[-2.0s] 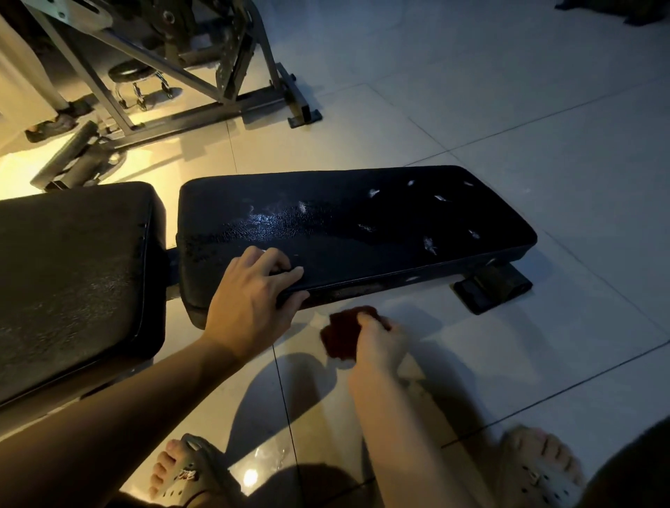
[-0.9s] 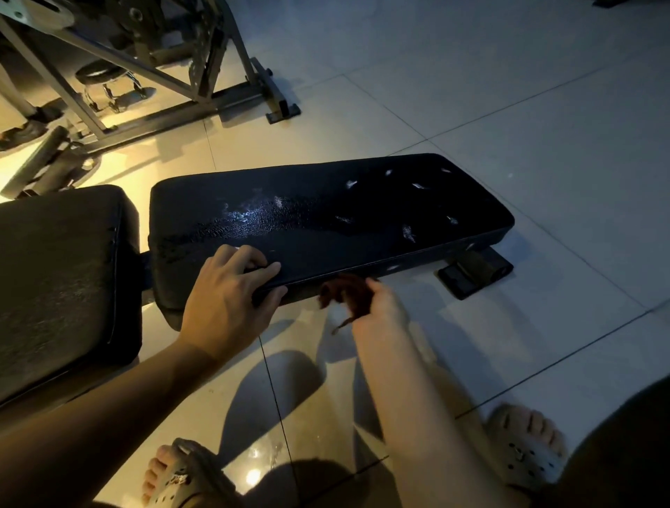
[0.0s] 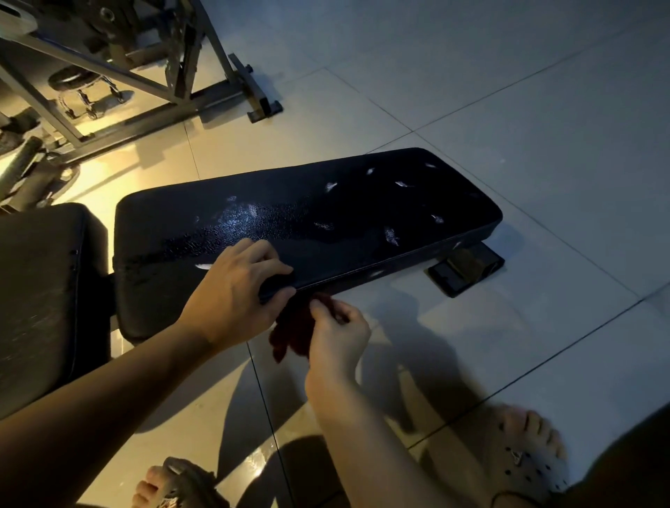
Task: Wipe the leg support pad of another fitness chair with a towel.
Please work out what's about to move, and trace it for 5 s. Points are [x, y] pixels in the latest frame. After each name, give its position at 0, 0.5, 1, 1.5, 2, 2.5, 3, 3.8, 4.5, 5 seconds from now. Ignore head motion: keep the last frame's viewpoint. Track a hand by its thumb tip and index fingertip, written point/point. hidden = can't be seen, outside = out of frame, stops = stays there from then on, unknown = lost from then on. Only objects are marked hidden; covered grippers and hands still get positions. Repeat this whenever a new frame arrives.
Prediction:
dark red towel: [296, 327] [327, 317] [305, 331] [327, 317] [349, 298] [353, 300] [360, 297] [391, 287] [363, 293] [370, 286]
left hand: [294, 289]/[290, 271] [296, 287]/[290, 270] [295, 287]/[291, 269] [293, 288]/[289, 268] [296, 285]/[291, 267] [295, 287]/[290, 268] [324, 285]/[324, 255] [336, 280]/[332, 255] [336, 281]/[333, 256] [350, 275]/[343, 249]
right hand: [318, 302]/[328, 296] [343, 286]/[343, 286] [318, 295]/[321, 296] [348, 291]/[346, 293] [357, 293]/[355, 292] [361, 292]/[361, 294] [378, 280]/[376, 282] [400, 269]/[401, 265] [365, 277]/[368, 269] [365, 277]/[371, 270]

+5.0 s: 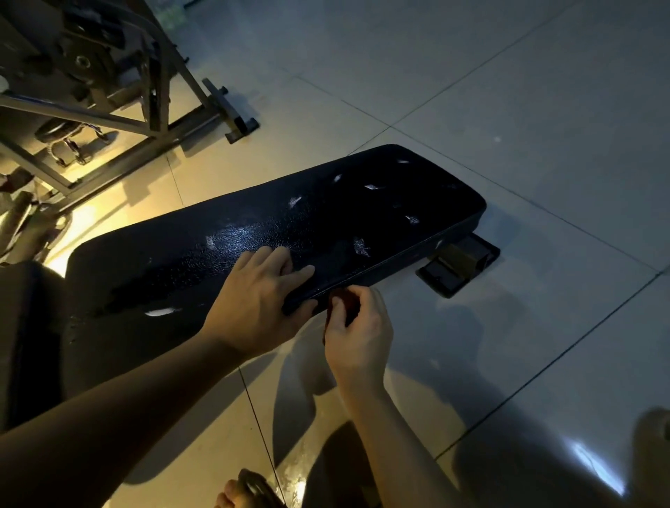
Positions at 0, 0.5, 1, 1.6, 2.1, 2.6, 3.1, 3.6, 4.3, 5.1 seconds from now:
dark red towel: [343, 306] [343, 308] [341, 306] [381, 290] [358, 298] [336, 308] [359, 295] [351, 298] [402, 269] [411, 271]
left hand: [315, 300]/[309, 270] [314, 299]/[307, 268] [317, 298]/[308, 268] [315, 301]/[308, 268] [314, 300]/[307, 270] [316, 298]/[308, 266] [315, 297]/[309, 265] [315, 299]/[308, 267] [336, 288]/[324, 261] [339, 287]/[326, 259]
right hand: [336, 297]/[343, 287] [340, 296]/[346, 287] [333, 299]/[338, 290] [379, 278]/[384, 274] [354, 285]/[359, 278] [334, 296]/[340, 286] [355, 283]/[361, 273] [350, 284]/[357, 277] [400, 263]/[404, 256] [415, 258]/[419, 253]

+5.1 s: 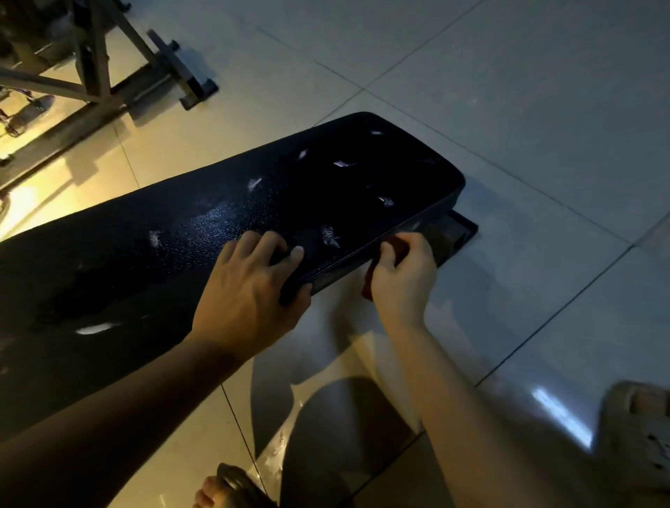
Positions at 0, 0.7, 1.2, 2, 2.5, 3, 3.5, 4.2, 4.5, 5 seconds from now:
dark red towel: [385, 259] [402, 248] [417, 234] [411, 246] [412, 253] [401, 255] [453, 233] [429, 252] [411, 244] [316, 310]
left hand: [306, 284]/[291, 252] [313, 282]/[295, 248] [314, 282]/[296, 248] [312, 284]/[296, 251] [313, 279]/[296, 248] [313, 281]/[296, 248] [311, 280]/[294, 248] [312, 281]/[296, 248] [313, 281]/[296, 249] [296, 268]/[300, 249]
right hand: [389, 245]/[393, 239] [407, 231]/[410, 228] [418, 226]/[420, 223] [426, 222]/[429, 221] [428, 220]/[430, 219] [419, 225]/[421, 222] [463, 217]/[475, 214] [442, 240]/[448, 237] [420, 233]/[434, 230] [330, 291]/[340, 280]

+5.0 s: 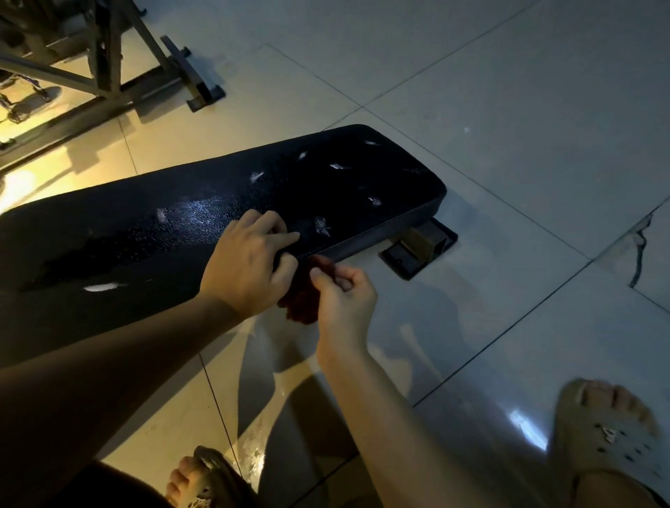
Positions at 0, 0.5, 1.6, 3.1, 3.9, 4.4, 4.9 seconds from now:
dark red towel: [306, 291] [325, 282] [397, 251] outside [42, 207] [84, 244] [72, 219]
left hand: [291, 249]/[295, 236] [285, 249]/[292, 243] [288, 250]/[294, 246] outside [3, 325]/outside [74, 349]/[5, 313] [72, 347]/[7, 331]
right hand: [320, 274]/[330, 266] [336, 271]/[347, 265] [410, 236]/[419, 229] outside [4, 198]/[9, 200] [50, 241]/[55, 239] [47, 218]/[48, 210]

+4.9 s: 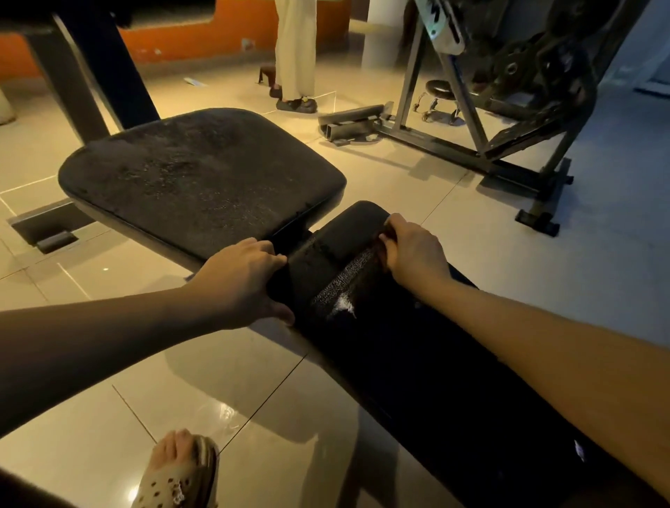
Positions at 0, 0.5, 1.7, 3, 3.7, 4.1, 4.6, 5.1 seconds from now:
dark red towel: [385, 245] [376, 264] [302, 301] [327, 308] [340, 323] [337, 298] [309, 305] [311, 286]
right hand: [379, 234]/[385, 229] [372, 252]/[376, 243] [303, 302]/[302, 293] [320, 312]/[322, 308] [334, 321]/[338, 315] [330, 300]/[333, 293] [307, 306]/[309, 298] [304, 289]/[305, 281]

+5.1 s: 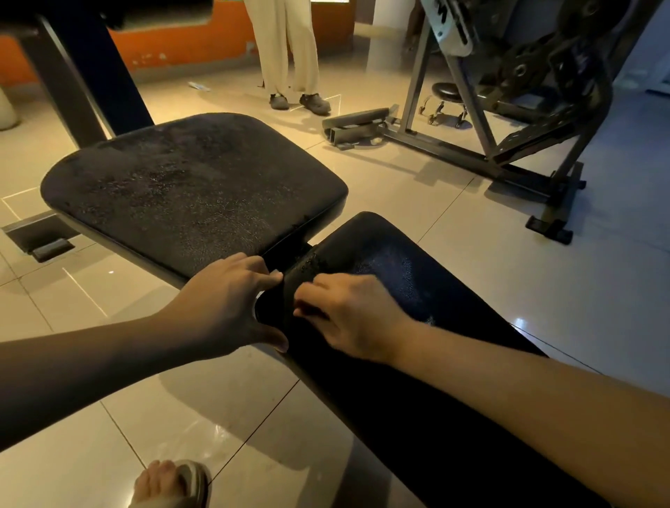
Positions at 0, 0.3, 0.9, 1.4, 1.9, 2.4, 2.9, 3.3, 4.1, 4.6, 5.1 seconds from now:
dark red towel: [307, 309] [364, 242] [316, 261] [356, 264] [400, 289] [411, 302] [429, 308] [352, 347] [350, 396] [416, 368] [468, 343]
left hand: [293, 343]/[297, 280] [295, 341]/[294, 272] [292, 342]/[281, 291] [294, 341]/[280, 296] [292, 348]/[278, 290] [334, 378]/[320, 299] [344, 387]/[316, 310] [339, 387]/[316, 321] [347, 386]/[321, 304] [332, 400]/[311, 341] [425, 450]/[362, 365]
right hand: [300, 313]/[301, 303] [357, 234]/[364, 233] [309, 262]/[312, 257] [346, 262]/[352, 257] [392, 286]/[401, 282] [410, 296]/[418, 295] [442, 290]/[445, 289] [343, 345]/[347, 337] [351, 396]/[352, 383] [410, 369]/[412, 362] [463, 340]/[467, 337]

